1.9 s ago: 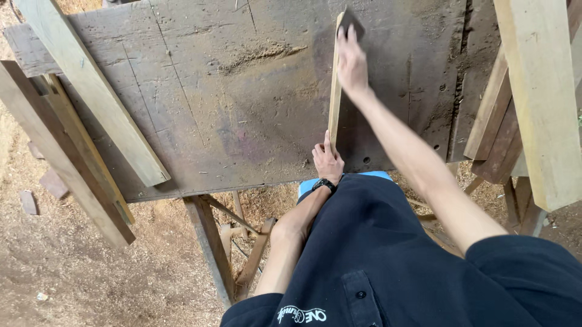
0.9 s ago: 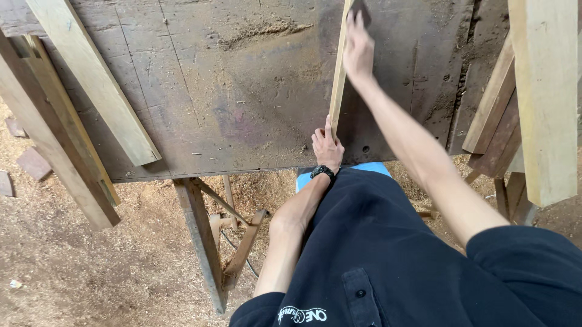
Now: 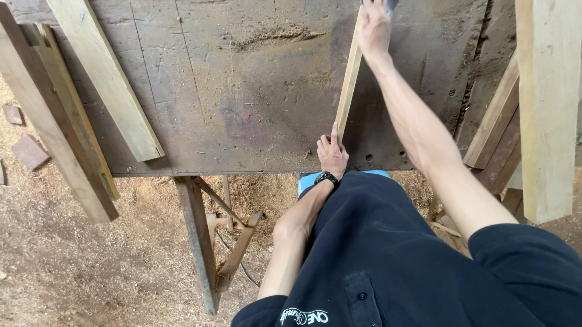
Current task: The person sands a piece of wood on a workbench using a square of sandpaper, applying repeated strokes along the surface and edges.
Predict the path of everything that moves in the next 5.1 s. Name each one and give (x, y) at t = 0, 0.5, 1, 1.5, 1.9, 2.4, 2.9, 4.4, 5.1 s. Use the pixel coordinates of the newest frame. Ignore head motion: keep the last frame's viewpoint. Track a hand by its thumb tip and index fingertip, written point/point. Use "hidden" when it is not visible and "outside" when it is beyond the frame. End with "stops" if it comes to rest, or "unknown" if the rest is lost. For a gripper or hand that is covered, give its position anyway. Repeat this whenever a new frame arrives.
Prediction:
dark brown sandpaper square: (386, 5) (349, 89) (367, 24) (364, 37) outside outside outside (367, 26) (339, 106)
right hand: (367, 12)/(364, 2) (343, 107)/(337, 91) (355, 45)/(350, 28) (360, 57)/(356, 40) (369, 11)/(361, 7) (370, 9)/(363, 4) (377, 10)/(370, 7) (372, 47)/(363, 46) (360, 109)/(344, 111)

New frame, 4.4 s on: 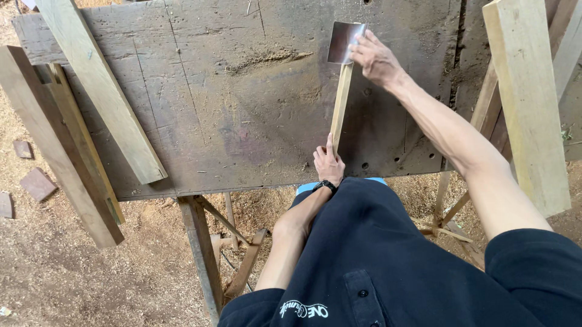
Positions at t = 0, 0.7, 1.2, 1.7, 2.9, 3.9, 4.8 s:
narrow pale wooden strip: (341, 100) (339, 96) (337, 100) (337, 100) (335, 95) (336, 98) (353, 108)
dark brown sandpaper square: (346, 43) (327, 116) (325, 124) (326, 128) (324, 129) (353, 137) (443, 183)
left hand: (336, 156)/(328, 133) (333, 151)/(326, 133) (332, 148)/(325, 140) (330, 148)/(324, 143) (329, 147)/(322, 142) (329, 150)/(321, 138) (284, 104)/(300, 98)
right hand: (353, 61)/(344, 61) (346, 118)/(332, 121) (338, 130)/(329, 130) (338, 135)/(329, 132) (335, 142)/(327, 137) (359, 151)/(353, 146) (440, 159)/(455, 134)

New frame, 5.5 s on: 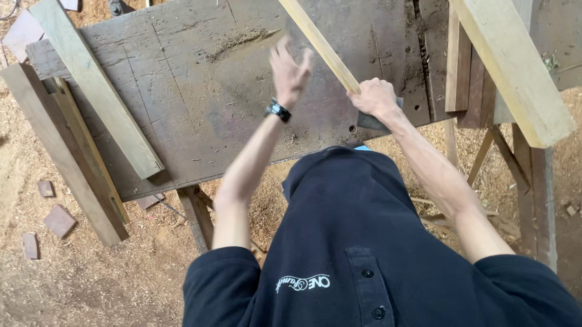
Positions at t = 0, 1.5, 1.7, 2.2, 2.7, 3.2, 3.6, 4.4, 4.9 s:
narrow pale wooden strip: (316, 38) (315, 70) stops
dark brown sandpaper square: (375, 119) (357, 114) (356, 99) (355, 87) (346, 88) (346, 79) (348, 77) (345, 82) (345, 86)
left hand: (311, 48)/(287, 32) (322, 93)/(308, 77) (322, 95)/(308, 80) (345, 84)/(342, 68) (340, 93)/(340, 64) (330, 80)/(338, 71) (324, 81)/(340, 65) (339, 83)/(343, 74) (338, 88)/(342, 79)
right hand: (347, 93)/(360, 97) (366, 97)/(360, 98) (364, 90)/(364, 86) (367, 75)/(366, 69) (359, 89)/(358, 77) (361, 77)/(353, 66) (359, 77)/(354, 69) (348, 80)/(347, 76) (347, 86)/(347, 83)

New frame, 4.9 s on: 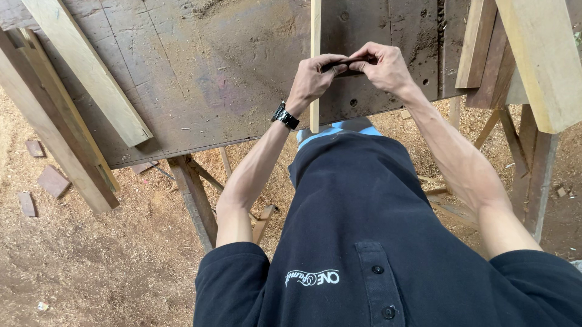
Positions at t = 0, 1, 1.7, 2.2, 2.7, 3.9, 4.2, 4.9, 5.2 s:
narrow pale wooden strip: (316, 50) (316, 50) (318, 52) (314, 49) (310, 42) (314, 40) (310, 39) (312, 37) (312, 34)
dark brown sandpaper square: (348, 65) (336, 76) (324, 57) (320, 60) (312, 10) outside (311, 50) outside (313, 23)
left hand: (341, 68)/(345, 57) (326, 76)/(316, 54) (326, 85)/(309, 67) (324, 89)/(315, 78) (319, 93)/(307, 70) (318, 95)/(308, 71) (318, 94)/(306, 70) (318, 68)/(304, 48) (320, 72)/(307, 47)
right hand: (351, 66)/(352, 61) (356, 88)/(332, 72) (324, 74)/(319, 59) (315, 84)/(308, 71) (312, 32)/(304, 26) (308, 11)/(308, 15) (316, 62)/(302, 60) (310, 8)/outside (320, 44)/(305, 40)

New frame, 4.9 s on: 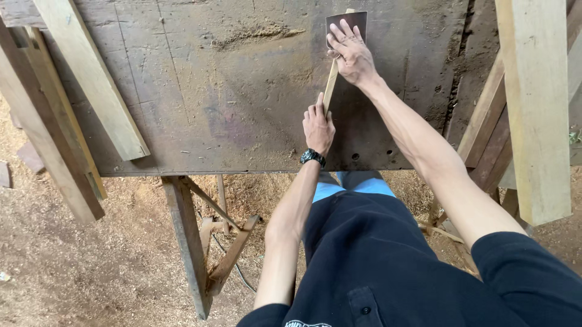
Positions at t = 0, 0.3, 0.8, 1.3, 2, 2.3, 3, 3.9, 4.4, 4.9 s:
dark brown sandpaper square: (346, 30) (334, 72) (338, 74) (340, 67) (336, 70) (338, 75) (342, 51) (352, 16) (362, 4) outside
right hand: (334, 53)/(328, 40) (336, 94)/(322, 86) (336, 91)/(324, 81) (332, 76)/(326, 68) (326, 79)/(321, 73) (326, 84)/(323, 72) (328, 60)/(327, 49) (342, 19)/(345, 7) (346, 13)/(346, 5) (349, 6)/(347, 3)

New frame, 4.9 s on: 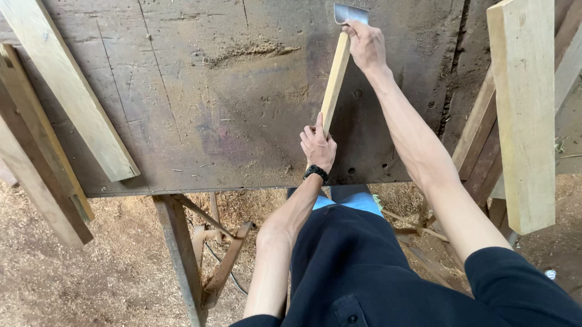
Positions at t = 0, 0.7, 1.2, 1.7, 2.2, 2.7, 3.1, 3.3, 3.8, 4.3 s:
dark brown sandpaper square: (351, 15) (360, 28) (360, 38) (357, 58) (364, 46) (363, 38) (356, 48) (361, 32) (346, 58) (349, 59)
right hand: (349, 30)/(346, 26) (355, 51)/(352, 44) (352, 51)/(349, 44) (349, 68)/(347, 60) (353, 59)/(351, 53) (351, 54)/(354, 39) (352, 62)/(352, 47) (354, 48)/(352, 30) (343, 74)/(337, 68) (349, 80)/(338, 76)

